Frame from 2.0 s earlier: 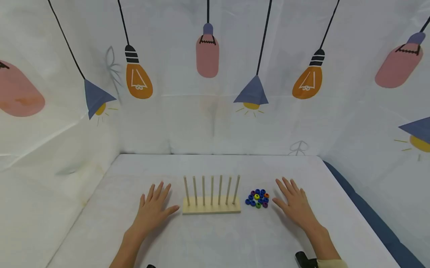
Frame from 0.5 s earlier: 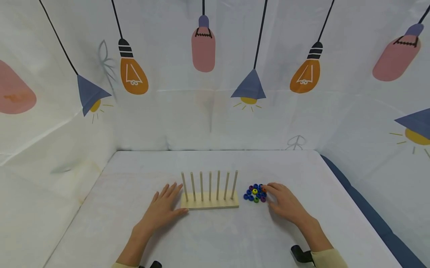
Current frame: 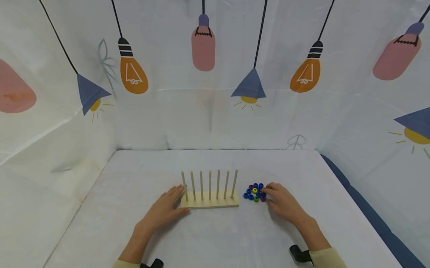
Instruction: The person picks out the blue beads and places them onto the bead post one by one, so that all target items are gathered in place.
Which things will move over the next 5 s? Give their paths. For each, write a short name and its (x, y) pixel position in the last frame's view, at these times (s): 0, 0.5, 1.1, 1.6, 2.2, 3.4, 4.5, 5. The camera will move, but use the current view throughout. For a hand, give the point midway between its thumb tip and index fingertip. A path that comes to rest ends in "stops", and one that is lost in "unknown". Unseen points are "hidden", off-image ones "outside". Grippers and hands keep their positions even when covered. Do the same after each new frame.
blue bead: (263, 195) (263, 195) (264, 197) (265, 198) (262, 194) (256, 180) (243, 169) (238, 168)
right hand: (267, 199) (267, 200) (266, 201) (267, 203) (263, 200) (255, 183) (243, 172) (238, 171)

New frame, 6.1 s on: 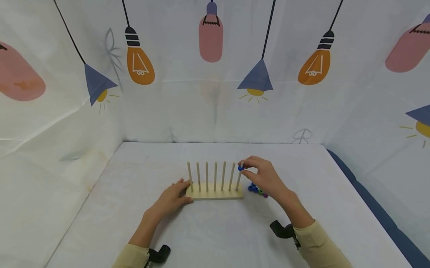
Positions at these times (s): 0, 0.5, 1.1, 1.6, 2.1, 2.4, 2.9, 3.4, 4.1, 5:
blue bead: (241, 168) (239, 175) (238, 179) (238, 183) (237, 185) stops
right hand: (240, 171) (240, 177) (238, 182) (238, 186) (238, 190) (238, 193) (238, 194) (241, 189) (250, 189) (250, 191)

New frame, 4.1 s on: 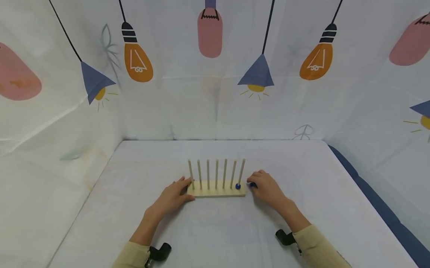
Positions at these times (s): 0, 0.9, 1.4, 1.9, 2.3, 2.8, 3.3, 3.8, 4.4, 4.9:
blue bead: (252, 185) (251, 186) (247, 183) (245, 180) (245, 179) (245, 176) (246, 170) (248, 163) (249, 157) (244, 159)
right hand: (251, 187) (251, 188) (248, 186) (245, 183) (244, 182) (244, 179) (245, 173) (246, 166) (247, 161) (243, 161)

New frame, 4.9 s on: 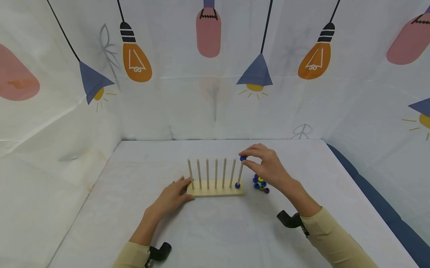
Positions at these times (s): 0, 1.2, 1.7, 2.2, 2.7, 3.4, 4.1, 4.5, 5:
blue bead: (243, 158) (240, 170) (239, 174) (238, 179) (238, 182) stops
right hand: (242, 161) (241, 173) (239, 179) (239, 183) (238, 185) (239, 187) (248, 183) (256, 185) (264, 186)

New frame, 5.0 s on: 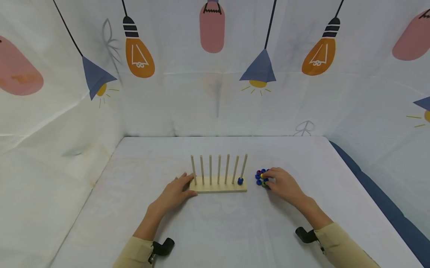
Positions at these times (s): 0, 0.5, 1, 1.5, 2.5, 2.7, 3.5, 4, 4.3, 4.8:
blue bead: (265, 180) (265, 180) (266, 179) (266, 178) (258, 177) (257, 176) (252, 169) (251, 160) (251, 158) (250, 154)
right hand: (267, 183) (267, 182) (268, 182) (267, 181) (259, 179) (257, 178) (251, 172) (250, 164) (250, 162) (249, 158)

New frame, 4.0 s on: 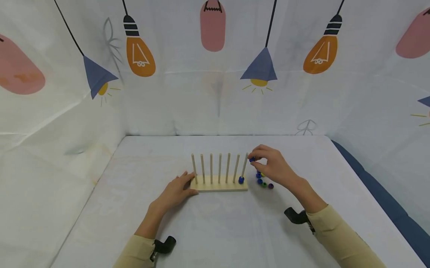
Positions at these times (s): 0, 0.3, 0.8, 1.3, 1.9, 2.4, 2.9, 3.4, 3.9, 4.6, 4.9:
blue bead: (252, 159) (252, 157) (251, 153) (249, 151) (246, 155) (245, 157) (244, 162) (244, 165) (243, 170) (242, 175) (242, 176)
right hand: (251, 163) (251, 161) (249, 157) (249, 154) (245, 156) (245, 159) (245, 164) (244, 167) (243, 173) (242, 178) (242, 179)

